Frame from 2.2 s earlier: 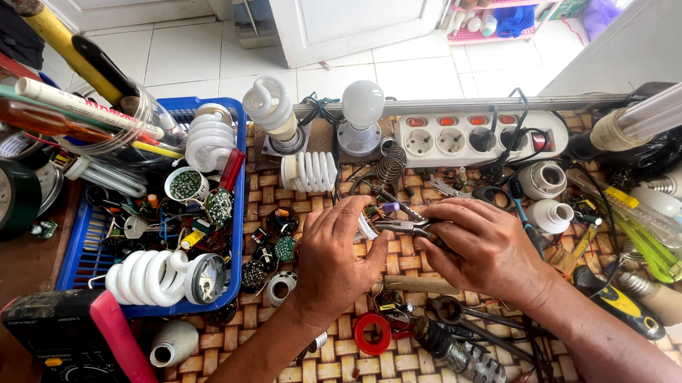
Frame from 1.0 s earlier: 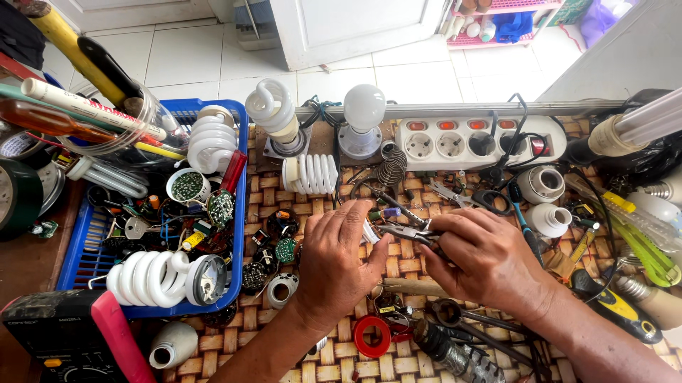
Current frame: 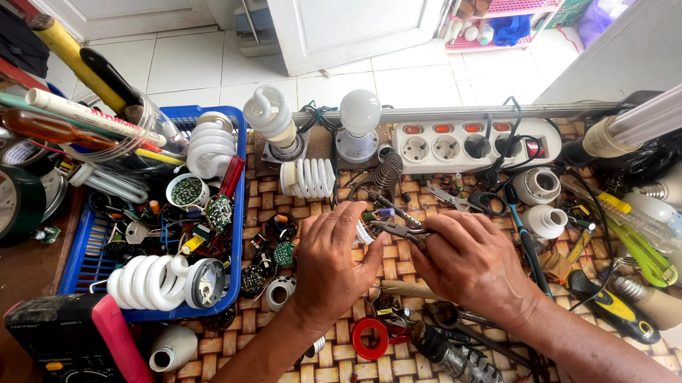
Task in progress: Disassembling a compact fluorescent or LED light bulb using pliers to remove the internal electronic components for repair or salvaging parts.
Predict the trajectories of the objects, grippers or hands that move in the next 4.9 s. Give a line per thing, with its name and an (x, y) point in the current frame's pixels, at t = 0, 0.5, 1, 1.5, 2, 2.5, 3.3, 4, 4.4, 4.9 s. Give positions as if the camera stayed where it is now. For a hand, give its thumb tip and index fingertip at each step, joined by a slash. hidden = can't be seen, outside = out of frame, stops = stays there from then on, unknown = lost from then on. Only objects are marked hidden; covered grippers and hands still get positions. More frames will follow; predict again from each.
needle-nose pliers: (406, 233) (408, 230) (408, 233) (405, 235) (407, 238) (408, 238) (416, 246) (408, 232) stops
white bulb housing with circuit board: (363, 232) (363, 230) (364, 232) (367, 235) (369, 236) (369, 236) (376, 241) (365, 232) stops
left hand: (382, 233)/(364, 205) (382, 230)/(361, 202) (383, 232)/(365, 204) (384, 236)/(368, 206) (384, 233)/(369, 203) (382, 238)/(369, 205) (388, 239)/(381, 210) (385, 238)/(370, 207) stops
right hand: (409, 245)/(428, 246) (417, 241)/(430, 244) (416, 245)/(435, 250) (408, 251)/(433, 250) (413, 253)/(437, 258) (419, 251)/(441, 255) (430, 245)/(439, 279) (415, 245)/(429, 235) (416, 245)/(429, 230) (418, 248)/(426, 229)

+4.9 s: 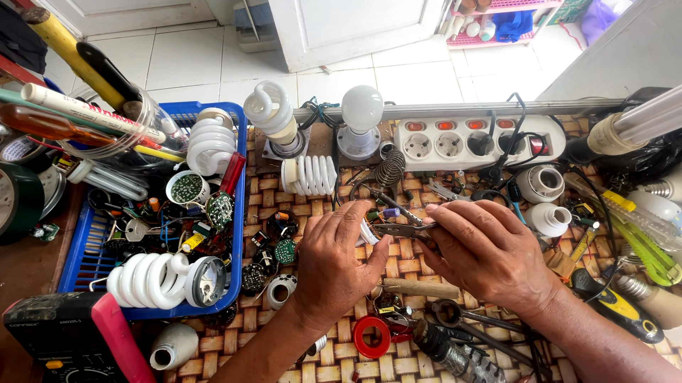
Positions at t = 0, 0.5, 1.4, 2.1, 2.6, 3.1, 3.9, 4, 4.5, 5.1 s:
needle-nose pliers: (410, 231) (412, 232) (417, 244) (410, 243) (406, 230) stops
right hand: (421, 247)/(429, 227) (419, 244)/(446, 251) (429, 246)/(451, 283) (428, 242)/(449, 269) (417, 243)/(426, 231) (417, 242)/(428, 233) (418, 239)/(439, 244) (418, 237)/(439, 242) (411, 243)/(431, 235) (420, 246)/(441, 254)

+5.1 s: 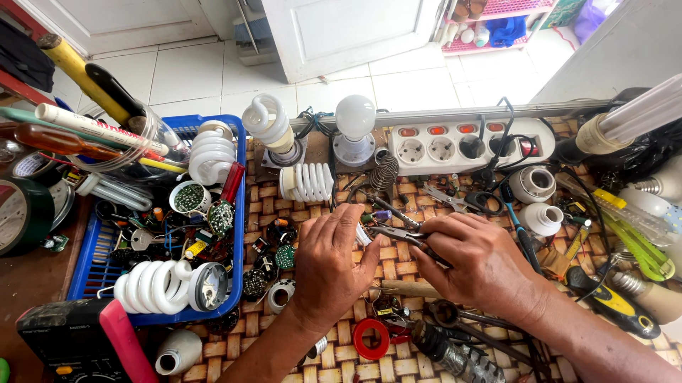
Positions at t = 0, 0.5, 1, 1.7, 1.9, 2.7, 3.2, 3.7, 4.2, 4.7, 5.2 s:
right hand: (413, 249)/(435, 256) (411, 244)/(420, 235) (412, 246)/(433, 249) (410, 251)/(429, 246) (414, 249)/(429, 244) (412, 243)/(428, 248) (414, 243)/(426, 244) (411, 249)/(433, 247) (414, 249)/(437, 254) (410, 240)/(432, 244) (409, 250)/(427, 248)

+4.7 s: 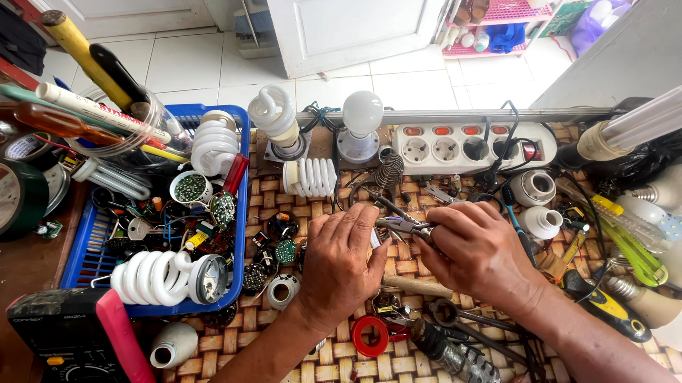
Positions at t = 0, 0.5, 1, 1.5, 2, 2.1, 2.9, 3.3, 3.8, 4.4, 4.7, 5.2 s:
right hand: (415, 238)/(436, 243) (413, 248)/(432, 246) (414, 252)/(439, 259) (421, 245)/(443, 250) (417, 241)/(436, 247) (416, 243)/(434, 247) (420, 241)/(434, 245) (421, 241)/(440, 248) (415, 250)/(434, 248) (420, 258)/(429, 250) (423, 261)/(434, 255) (422, 260)/(433, 256)

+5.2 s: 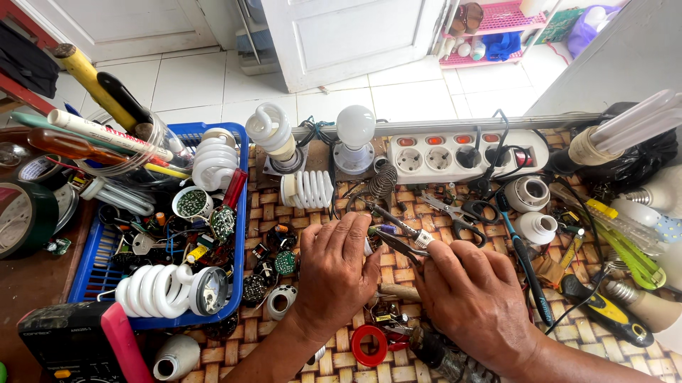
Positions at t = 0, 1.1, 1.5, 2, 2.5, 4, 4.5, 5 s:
right hand: (416, 268)/(426, 264) (420, 261)/(434, 252) (418, 269)/(429, 259) (416, 270)/(433, 266) (417, 269)/(429, 269) (417, 271)/(439, 271) (421, 263)/(431, 265) (420, 261)/(433, 267)

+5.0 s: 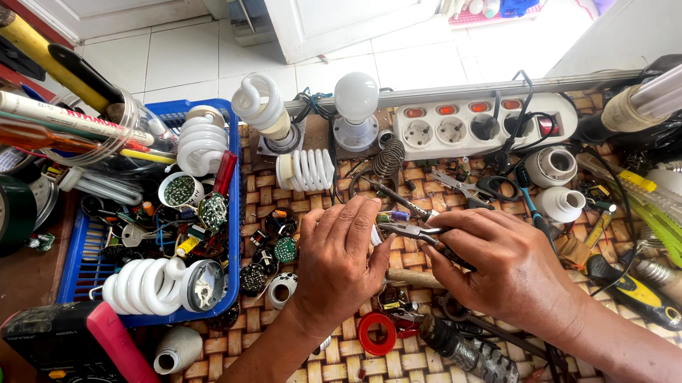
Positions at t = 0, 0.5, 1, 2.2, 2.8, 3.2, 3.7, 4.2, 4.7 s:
left hand: (393, 232)/(377, 202) (394, 234)/(378, 200) (391, 233)/(371, 201) (379, 224)/(358, 196) (382, 225)/(363, 196) stops
right hand: (429, 247)/(443, 253) (429, 246)/(453, 252) (420, 256)/(440, 252) (423, 248)/(444, 259) (417, 248)/(436, 254) (421, 248)/(448, 258) (417, 239)/(435, 238) (423, 241)/(441, 243) (421, 242)/(436, 248)

